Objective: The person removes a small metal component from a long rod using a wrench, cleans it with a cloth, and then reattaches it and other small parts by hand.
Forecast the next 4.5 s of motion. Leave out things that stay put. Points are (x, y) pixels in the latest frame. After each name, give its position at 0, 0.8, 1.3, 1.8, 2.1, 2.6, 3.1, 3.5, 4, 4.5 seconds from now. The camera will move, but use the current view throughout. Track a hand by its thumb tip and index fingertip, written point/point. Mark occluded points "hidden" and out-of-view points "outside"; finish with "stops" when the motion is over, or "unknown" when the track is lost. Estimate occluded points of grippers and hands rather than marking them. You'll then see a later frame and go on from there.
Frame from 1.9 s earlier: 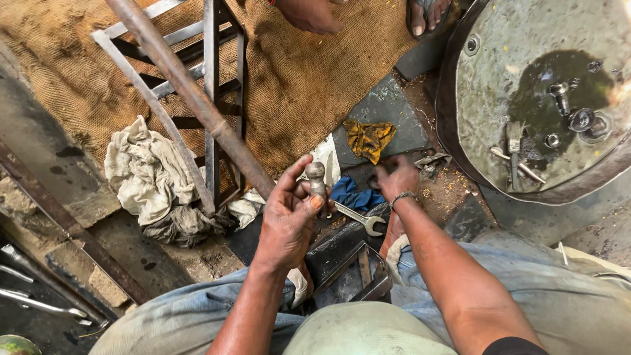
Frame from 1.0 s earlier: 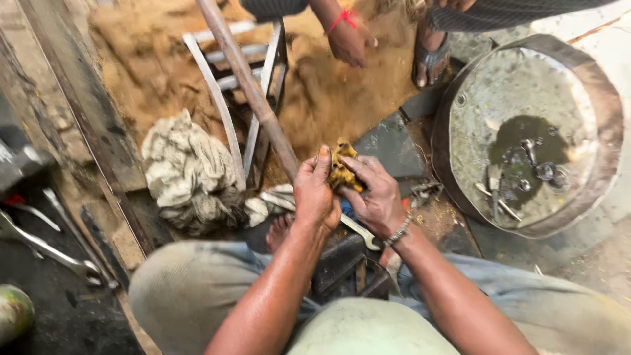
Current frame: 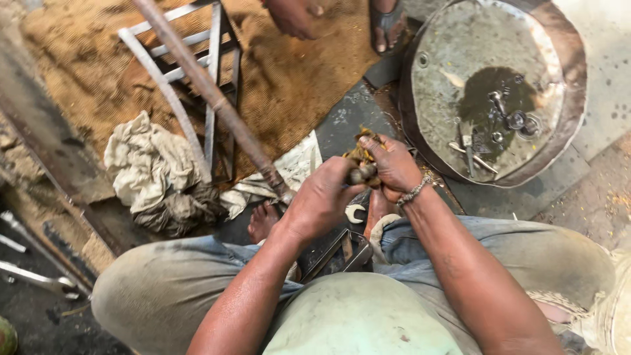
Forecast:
small metal ball stud: (359, 175) hidden hidden (357, 190) (354, 183) (348, 171) (343, 158) (313, 156) (272, 144) (276, 142)
stained yellow rag: (363, 156) (346, 156) (345, 169) (374, 160) (331, 177) (353, 168) (374, 155) (370, 156) (341, 208) (341, 208)
left hand: (360, 186)/(350, 171) (329, 155)/(326, 160) (329, 156)/(328, 156) (338, 171)/(338, 166) (321, 165)/(326, 161) (346, 180)/(343, 172) (325, 167)/(336, 139) (303, 151)/(315, 140) (261, 135)/(269, 114) (235, 131)/(284, 115)
right hand: (363, 139)/(358, 144) (351, 145)/(348, 151) (337, 163)/(337, 168) (386, 144)/(377, 141) (340, 191)/(334, 170) (351, 163)/(337, 166) (391, 149)/(366, 142) (377, 147)/(372, 146) (326, 177)/(331, 174) (321, 159)/(327, 159)

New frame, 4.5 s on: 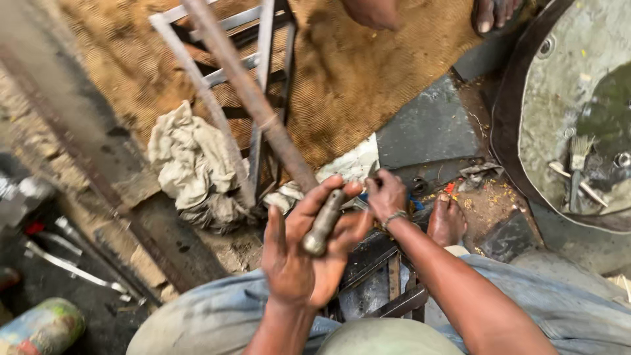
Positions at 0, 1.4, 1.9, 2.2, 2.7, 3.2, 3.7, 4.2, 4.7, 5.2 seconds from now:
small metal ball stud: (323, 223) (349, 288) (348, 290) (345, 290) (351, 288) (353, 305) (364, 298) (370, 310) (367, 306) (371, 287)
small flat metal blade: hidden (360, 314) (343, 298) (338, 296) (347, 303) (340, 322) (366, 287) (400, 281) (369, 291) (362, 297)
left hand: (266, 204)/(338, 178) (274, 316)/(326, 203) (250, 294)/(335, 208) (233, 272)/(350, 223) (261, 292)/(338, 213) (252, 299)/(346, 218) (278, 269)/(377, 241) (292, 272)/(394, 243) (267, 270)/(376, 246) (296, 242)/(389, 240)
right hand: (367, 179)/(374, 178) (375, 322)/(383, 316) (372, 310)/(375, 302) (361, 311)/(362, 303) (365, 320)/(366, 312) (366, 328)/(364, 320) (385, 308)/(386, 300) (410, 304)/(412, 305) (382, 311)/(385, 307) (379, 314)/(385, 312)

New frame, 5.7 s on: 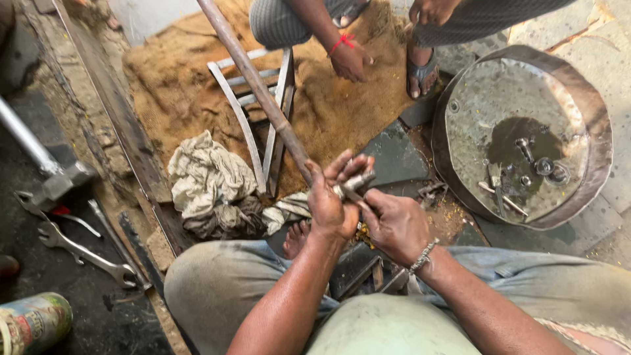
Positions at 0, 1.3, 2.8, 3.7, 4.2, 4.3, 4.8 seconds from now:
small flat metal blade: (354, 197) (396, 160) (364, 174) (354, 183) (357, 181) stops
left hand: (309, 165)/(352, 155) (322, 159)/(359, 153) (307, 171)/(354, 166) (298, 176)/(354, 170) (295, 175)/(351, 169) (297, 174)/(351, 168) (315, 165)/(354, 162)
right hand: (366, 202)/(372, 205) (387, 177)/(390, 167) (368, 191)/(371, 191) (361, 199)/(365, 203) (362, 196)/(368, 200) (355, 198)/(363, 198) (365, 190)/(370, 190)

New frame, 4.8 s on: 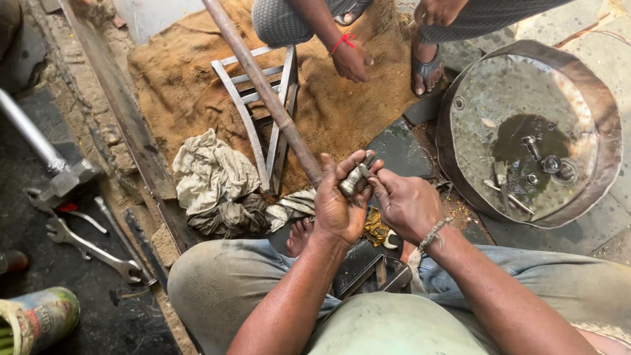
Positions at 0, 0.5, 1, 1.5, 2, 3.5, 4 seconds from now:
small flat metal blade: (366, 173) (367, 176) (365, 173) (356, 185) (347, 196) hidden (359, 187)
left hand: (320, 159)/(361, 156) (316, 162)/(359, 159) (316, 162)/(358, 157) (317, 159)/(356, 157) (305, 159)/(355, 153) (329, 161)/(371, 158) (323, 163)/(361, 154)
right hand: (371, 185)/(376, 185) (372, 188)/(376, 190) (372, 183)/(377, 185) (361, 190)/(370, 194) (355, 200)/(367, 203) (365, 194)/(370, 197) (366, 193)/(365, 199)

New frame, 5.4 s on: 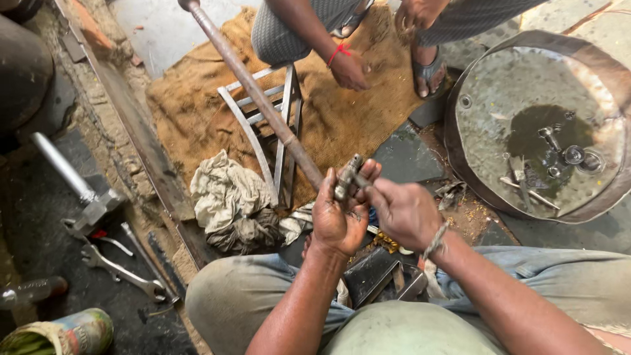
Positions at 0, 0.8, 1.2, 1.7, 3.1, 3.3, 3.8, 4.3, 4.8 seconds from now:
small metal ball stud: (347, 177) (347, 182) (361, 191) (360, 187) (357, 189) (353, 190) (355, 186) (357, 186) (352, 186)
small flat metal blade: (362, 182) (363, 182) (361, 179) (359, 175) (366, 185) (349, 208) (364, 188) (365, 188) (355, 195)
right hand: (367, 194)/(376, 201) (366, 196)/(372, 201) (364, 209)/(373, 212) (371, 187)/(375, 187) (365, 205)/(376, 215) (356, 211)/(368, 215) (372, 196)/(379, 201) (369, 203)/(373, 209) (360, 206)/(366, 208)

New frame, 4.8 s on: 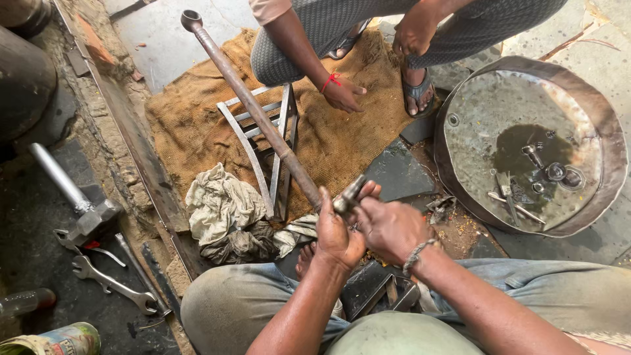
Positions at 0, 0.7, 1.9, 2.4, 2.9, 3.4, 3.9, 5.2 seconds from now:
small metal ball stud: (350, 194) (354, 191) (359, 192) (357, 196) (358, 193) (365, 194) (359, 193) (365, 193)
small flat metal blade: (353, 203) (362, 195) (360, 201) (368, 203) (363, 207) (382, 189) (364, 212) (373, 203)
left hand: (319, 190)/(363, 182) (321, 190)/(366, 182) (329, 187)/(362, 180) (328, 186)/(362, 181) (330, 187)/(371, 182) (337, 185)/(372, 182) (343, 189)/(366, 178) (344, 187)/(372, 178)
right hand: (357, 214)/(363, 216) (365, 211)/(370, 218) (363, 215)/(373, 223) (372, 214)/(380, 219) (369, 216)/(372, 219) (382, 207)/(387, 213) (377, 218)/(384, 223) (379, 213)/(382, 217)

